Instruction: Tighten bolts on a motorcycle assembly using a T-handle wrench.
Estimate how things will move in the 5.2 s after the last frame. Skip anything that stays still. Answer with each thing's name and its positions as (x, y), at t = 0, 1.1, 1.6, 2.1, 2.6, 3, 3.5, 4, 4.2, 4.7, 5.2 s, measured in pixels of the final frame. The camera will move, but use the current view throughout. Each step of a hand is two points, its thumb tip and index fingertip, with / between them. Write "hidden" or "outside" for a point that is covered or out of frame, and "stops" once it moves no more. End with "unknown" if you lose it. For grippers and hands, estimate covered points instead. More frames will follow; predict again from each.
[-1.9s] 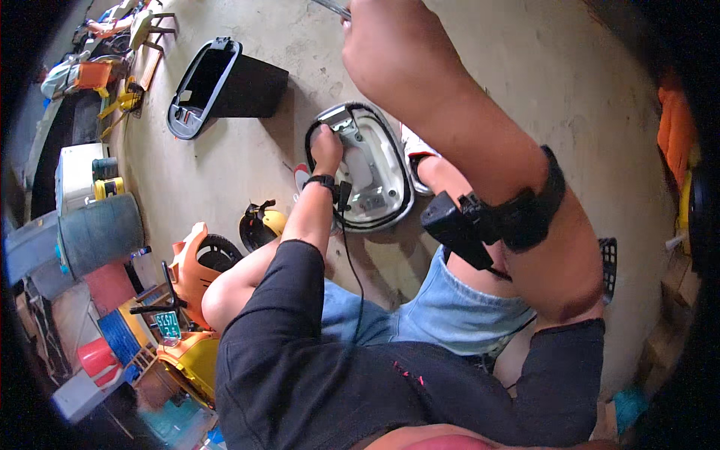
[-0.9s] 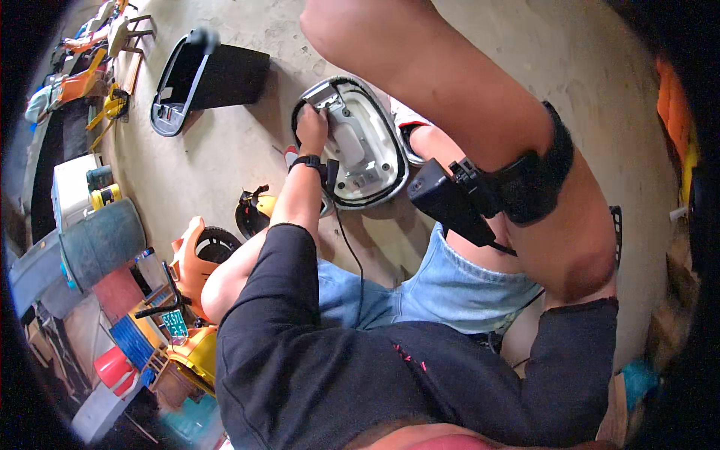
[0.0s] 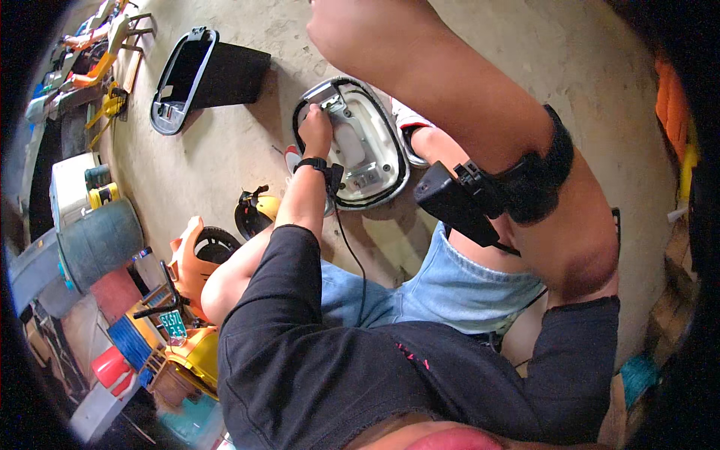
metal T-handle socket wrench: hidden outside outside outside outside outside (227, 53) (165, 73) (170, 101) (152, 113) (139, 116)
left hand: (323, 110)/(318, 112) (325, 109)/(315, 109) (325, 110)/(316, 108) (327, 110)/(314, 111) (325, 108)/(316, 112) (256, 98)/(261, 106) (125, 164)/(133, 153) (113, 152)/(127, 135) (113, 155)/(122, 150) (96, 170)/(113, 158) (85, 188)/(93, 168)
right hand: (335, 3)/(335, 7) (326, 17)/(328, 16) (327, 23)/(330, 20) (321, 17)/(325, 16) (322, 18)/(325, 17) (306, 13)/(320, 13) outside/(254, 20) outside outside/(236, 24) outside/(237, 11) outside

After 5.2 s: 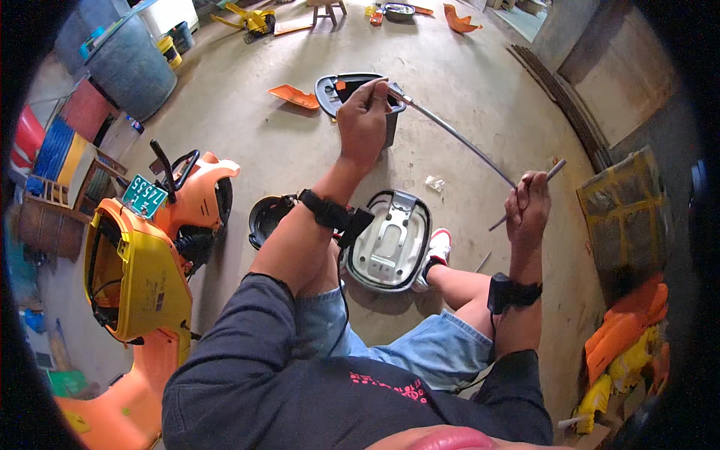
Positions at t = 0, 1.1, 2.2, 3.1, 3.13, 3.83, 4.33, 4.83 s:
metal T-handle socket wrench: (478, 151) (413, 207) (413, 182) (412, 173) (413, 173) (406, 179) (402, 178) (421, 177)
left hand: (386, 85)/(388, 86) (390, 215)/(392, 216) (386, 185)/(391, 199) (405, 184)/(397, 179) (408, 182)/(400, 178) (392, 199)/(387, 192) (380, 179)/(381, 178) (412, 212)/(410, 200)
right hand: (544, 175)/(526, 179) (418, 202)/(426, 209) (405, 165)/(399, 185) (408, 184)/(412, 183) (408, 183)/(412, 183) (412, 174)/(404, 178) (410, 176)/(416, 172) (407, 181)/(407, 193)

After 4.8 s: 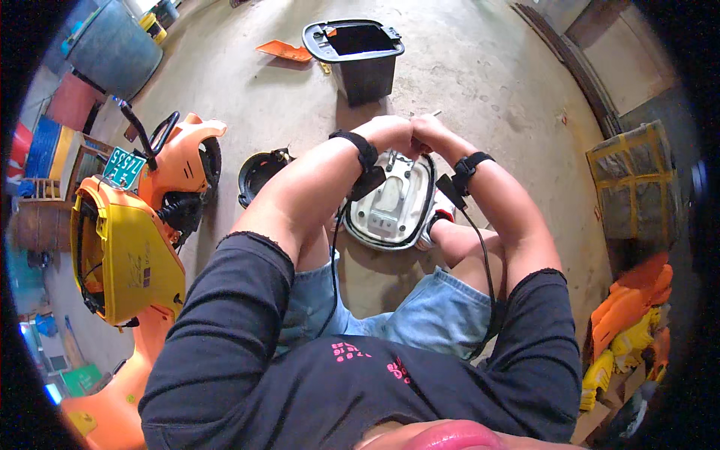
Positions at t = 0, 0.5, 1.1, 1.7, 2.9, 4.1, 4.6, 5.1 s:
metal T-handle socket wrench: (423, 121) (399, 132) (413, 121) (415, 125) (404, 133) (426, 123) (411, 129) (414, 130)
left hand: (415, 159)/(412, 147) (391, 121)/(387, 106) (390, 141)/(392, 137) (403, 155)/(403, 143) (390, 139)/(388, 136) (420, 160)/(406, 146) (400, 134)/(398, 121) (396, 147)/(399, 138)
right hand: (407, 126)/(409, 140) (398, 134)/(411, 146) (403, 124)/(411, 136) (408, 128)/(413, 140) (403, 132)/(410, 133) (412, 133)/(425, 137) (410, 136)/(423, 135) (411, 126)/(422, 124)

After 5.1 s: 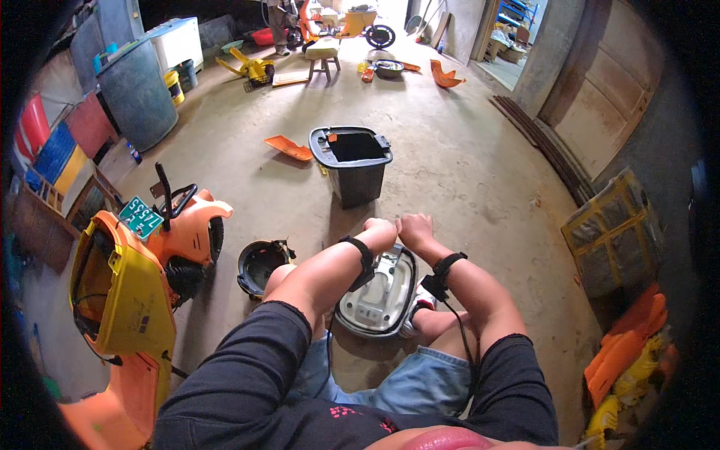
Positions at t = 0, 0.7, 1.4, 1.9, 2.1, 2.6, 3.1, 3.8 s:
left hand: (383, 245)/(385, 238) (399, 250)/(392, 238) (396, 248)/(394, 238) (384, 235)/(386, 230) (396, 234)/(393, 226) (388, 240)/(385, 233) (396, 233)/(388, 224) (377, 235)/(378, 231)
right hand: (396, 227)/(405, 225) (386, 233)/(394, 245) (399, 236)/(406, 238) (401, 235)/(405, 230) (402, 239)/(408, 237) (393, 234)/(400, 237) (399, 236)/(403, 238) (398, 233)/(399, 228)

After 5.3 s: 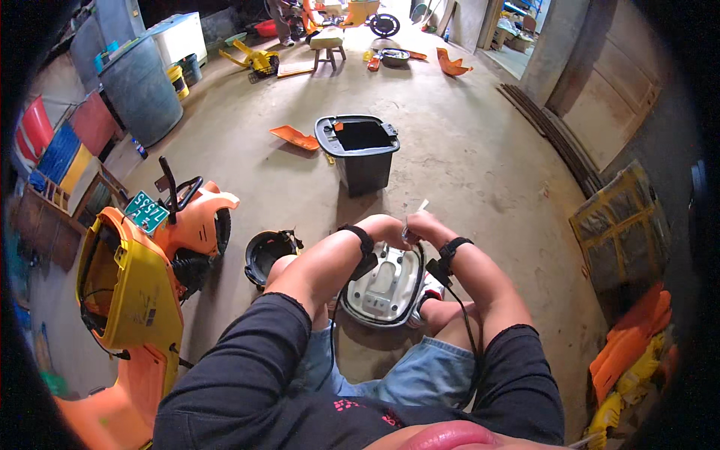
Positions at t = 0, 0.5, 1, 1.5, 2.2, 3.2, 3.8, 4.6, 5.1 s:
metal T-handle socket wrench: (412, 220) (400, 221) (401, 220) (409, 219) (404, 220) (399, 220) (393, 225) (390, 208) (402, 223)
left hand: (407, 253)/(410, 248) (386, 221)/(386, 213) (394, 232)/(390, 225) (399, 238)/(392, 220) (395, 225)/(395, 219) (387, 235)/(388, 233) (384, 223)/(382, 220) (402, 245)/(401, 236) (387, 243)/(389, 237)
right hand: (407, 221)/(410, 228) (407, 222)/(413, 223) (402, 219)/(406, 216) (407, 219)/(416, 224) (406, 225)/(411, 224) (406, 220)/(407, 207) (395, 225)/(404, 226) (387, 223)/(399, 228) (406, 206)/(405, 192)

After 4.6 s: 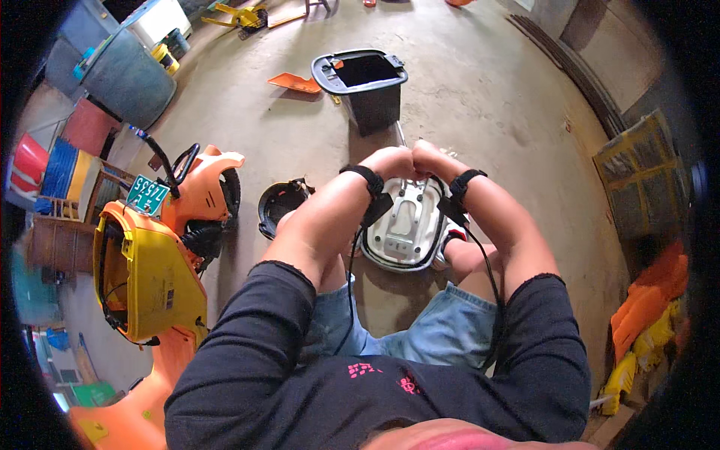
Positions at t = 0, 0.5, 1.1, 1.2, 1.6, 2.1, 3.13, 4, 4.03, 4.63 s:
metal T-handle socket wrench: (404, 144) (418, 159) (411, 157) (409, 160) (408, 155) (413, 149) (383, 132) hidden hidden hidden
left hand: (420, 182)/(419, 173) (404, 182)/(406, 175) (402, 169)/(397, 167) (401, 166)/(394, 166) (401, 149)/(395, 148) (407, 142)/(405, 134) (432, 138)/(423, 135) (422, 132)/(420, 129) (422, 131)/(420, 128) (429, 138)/(430, 136)
right hand: (402, 160)/(415, 165) (421, 140)/(419, 125) (413, 162)/(420, 159) (413, 161)/(419, 160) (407, 152)/(417, 158) (407, 146)/(422, 163) (390, 152)/(390, 139) (398, 169)/(399, 148) (400, 168)/(399, 148) (415, 158)/(415, 141)

